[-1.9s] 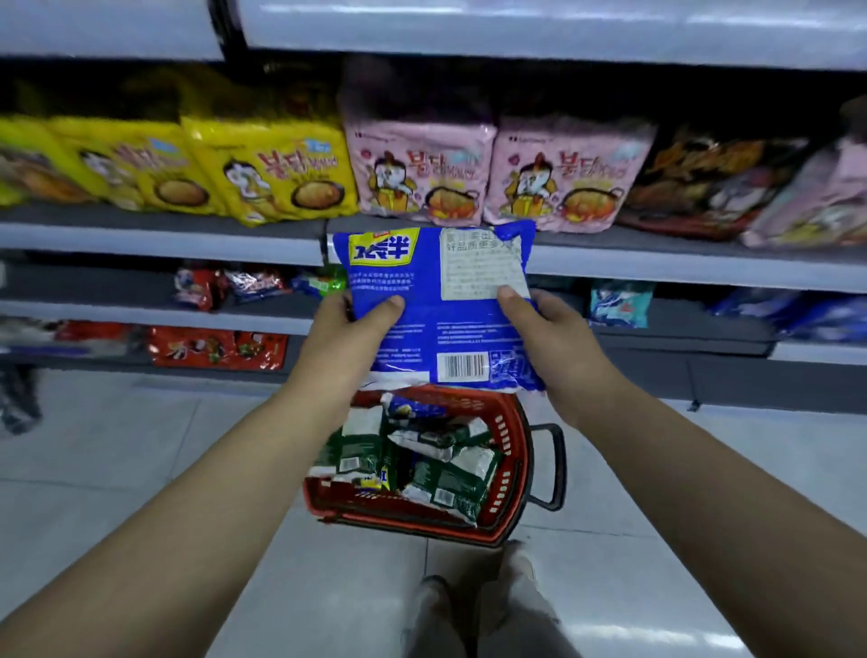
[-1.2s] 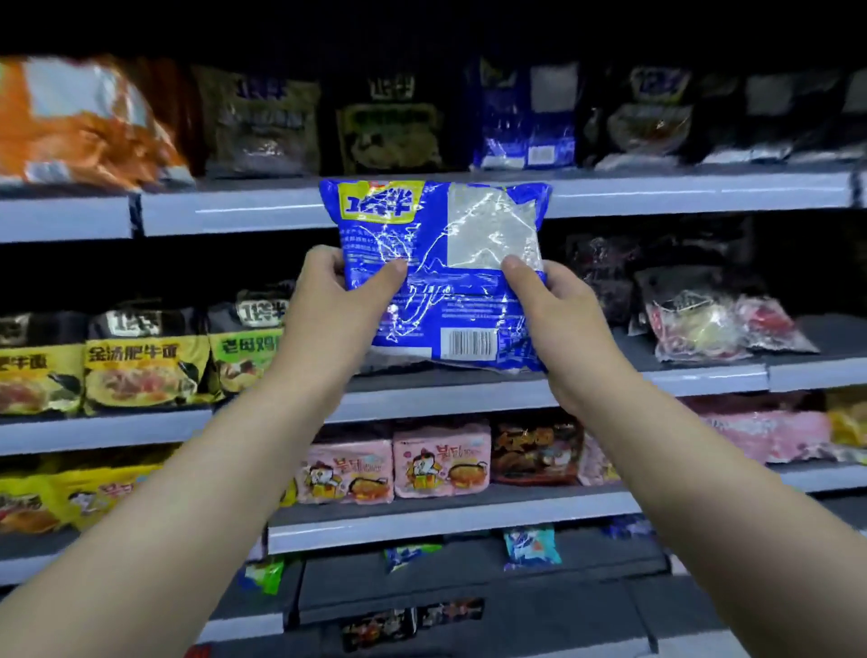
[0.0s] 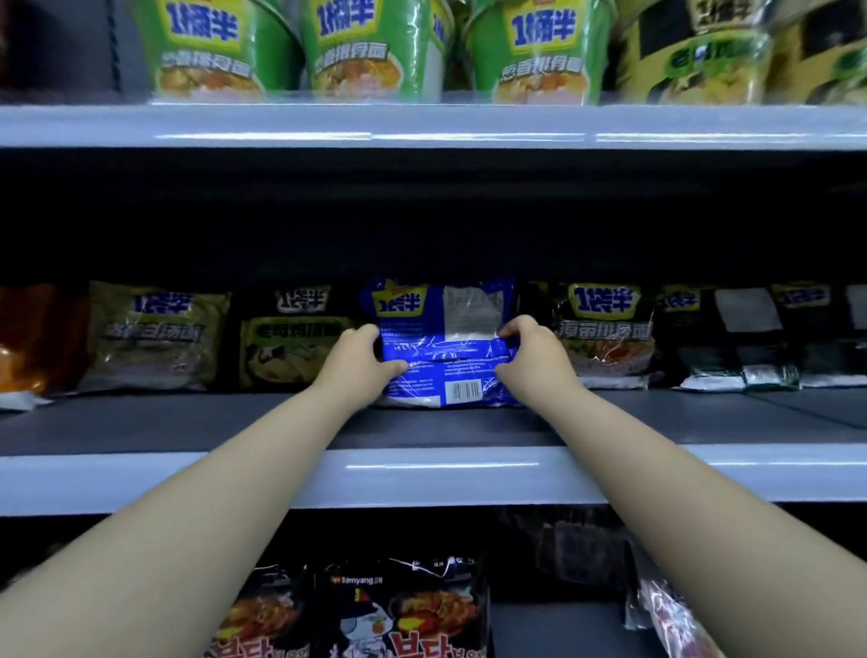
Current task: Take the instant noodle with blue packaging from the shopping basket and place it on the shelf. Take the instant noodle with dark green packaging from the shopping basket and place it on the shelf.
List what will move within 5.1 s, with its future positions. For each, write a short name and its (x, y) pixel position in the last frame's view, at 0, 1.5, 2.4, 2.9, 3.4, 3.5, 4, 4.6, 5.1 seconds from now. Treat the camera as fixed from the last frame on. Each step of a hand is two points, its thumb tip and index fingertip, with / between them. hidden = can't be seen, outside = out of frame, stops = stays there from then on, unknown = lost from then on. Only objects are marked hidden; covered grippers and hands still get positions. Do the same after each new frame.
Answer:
left hand: (408, 363)/(389, 348) outside outside outside outside outside outside outside (586, 580)/(527, 549)
right hand: (509, 366)/(501, 332) outside outside outside outside outside outside outside (780, 599)/(762, 533)

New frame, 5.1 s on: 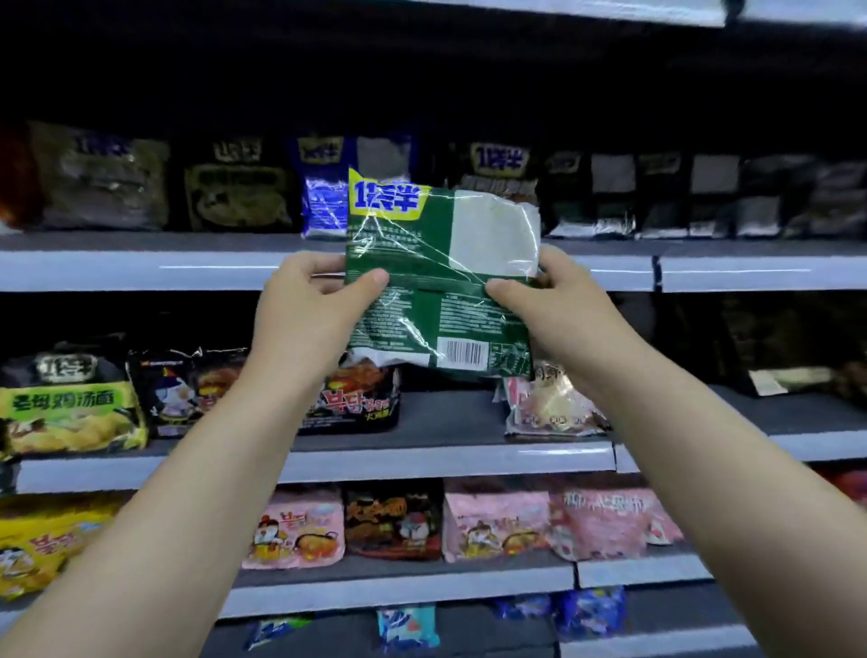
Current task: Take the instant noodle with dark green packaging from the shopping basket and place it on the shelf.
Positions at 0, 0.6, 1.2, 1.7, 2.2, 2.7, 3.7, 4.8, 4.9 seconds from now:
dark green instant noodle packet: (442, 275) (503, 164) (487, 186) (492, 192) stops
dark green instant noodle packet: outside outside outside outside outside outside outside (173, 639) (186, 597)
left hand: (388, 266)/(363, 258) (461, 167)/(461, 168) (480, 202)/(461, 180) (466, 311)/(447, 247) (320, 514)/(308, 434) outside/(170, 636) outside (114, 632)/(122, 644) (123, 587)/(131, 595)
right hand: (484, 278)/(489, 254) (542, 162)/(546, 152) (503, 200)/(536, 177) (476, 300)/(477, 236) (351, 495)/(347, 420) outside/(215, 635) outside (225, 587)/(223, 597) (242, 547)/(238, 559)

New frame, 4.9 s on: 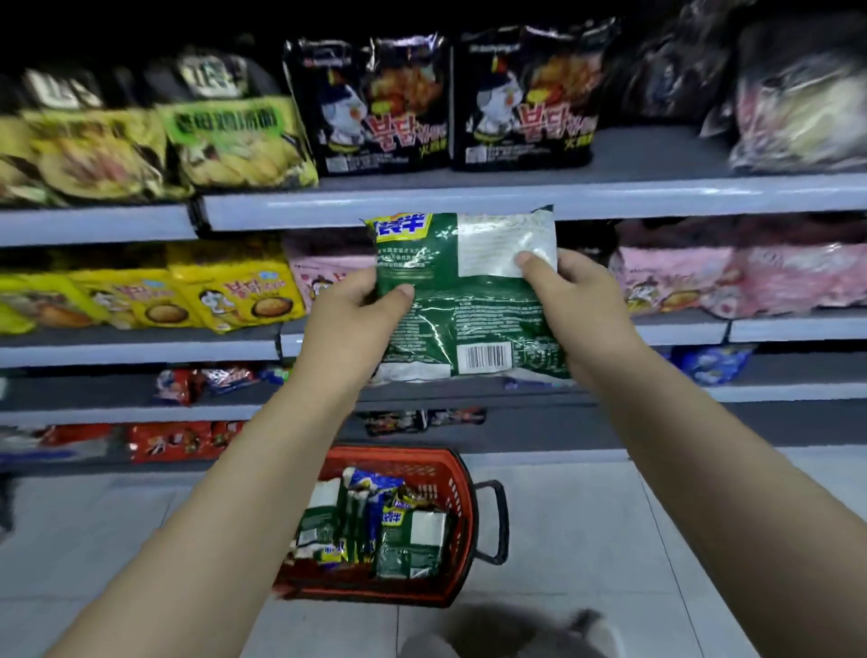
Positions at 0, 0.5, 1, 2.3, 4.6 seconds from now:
dark green instant noodle packet: (466, 294) outside outside outside outside
left hand: (408, 280)/(416, 289) outside outside outside (382, 521)/(377, 517)
right hand: (516, 249)/(507, 263) outside outside outside (433, 516)/(440, 518)

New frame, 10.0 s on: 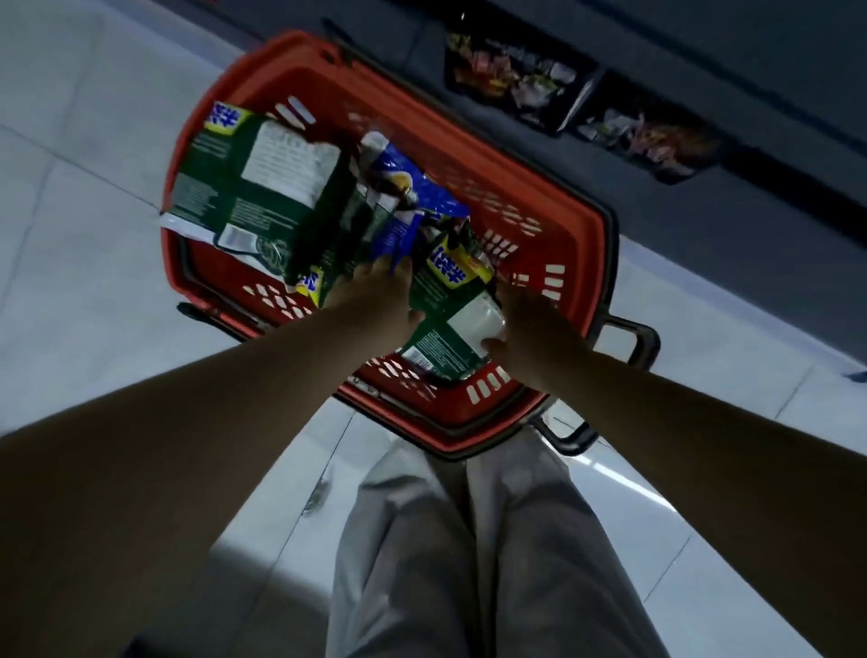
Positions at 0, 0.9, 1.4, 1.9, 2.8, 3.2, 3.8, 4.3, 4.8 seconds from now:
dark green instant noodle packet: (451, 312) (447, 275) hidden hidden hidden hidden hidden hidden hidden
left hand: (425, 310)/(405, 245) (399, 223)/(388, 237) unknown
right hand: (478, 341)/(494, 282) (501, 260)/(498, 250) unknown

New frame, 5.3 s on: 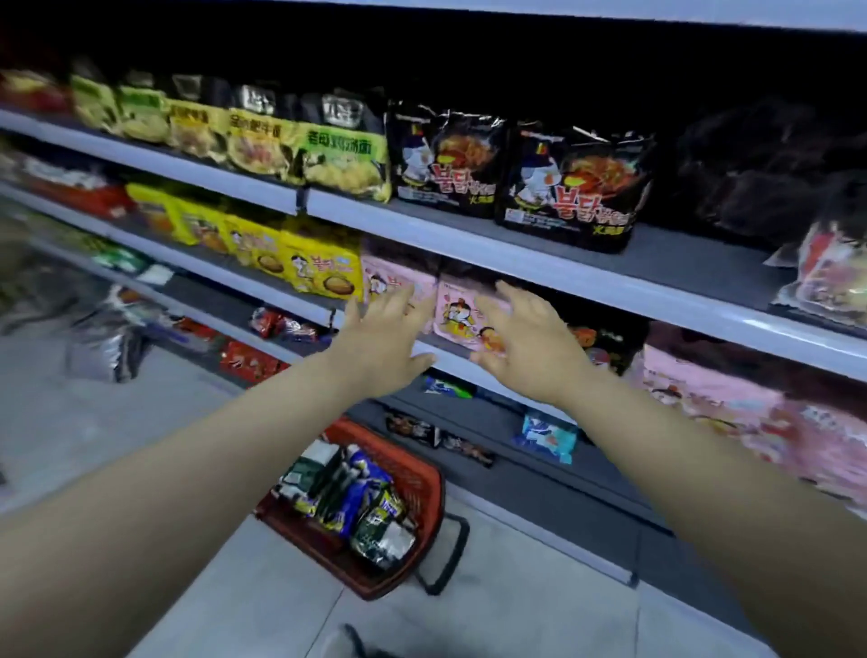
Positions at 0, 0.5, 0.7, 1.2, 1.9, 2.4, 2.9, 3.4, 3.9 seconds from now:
dark green instant noodle packet: (310, 471) (310, 471) (310, 471) (299, 459) (306, 466) (291, 474) (343, 407) outside outside
left hand: (437, 351)/(435, 289) (283, 408)/(287, 368) (276, 431)/(277, 396) (288, 468)/(278, 450) (279, 460)/(271, 465) (255, 472)/(261, 472) (291, 389)/(292, 390) (854, 184)/(745, 179) outside
right hand: (470, 350)/(477, 287) (307, 415)/(314, 375) (293, 441)/(300, 406) (303, 462)/(327, 464) (306, 465)/(316, 464) (308, 462)/(312, 466) (364, 391)/(376, 396) outside unknown

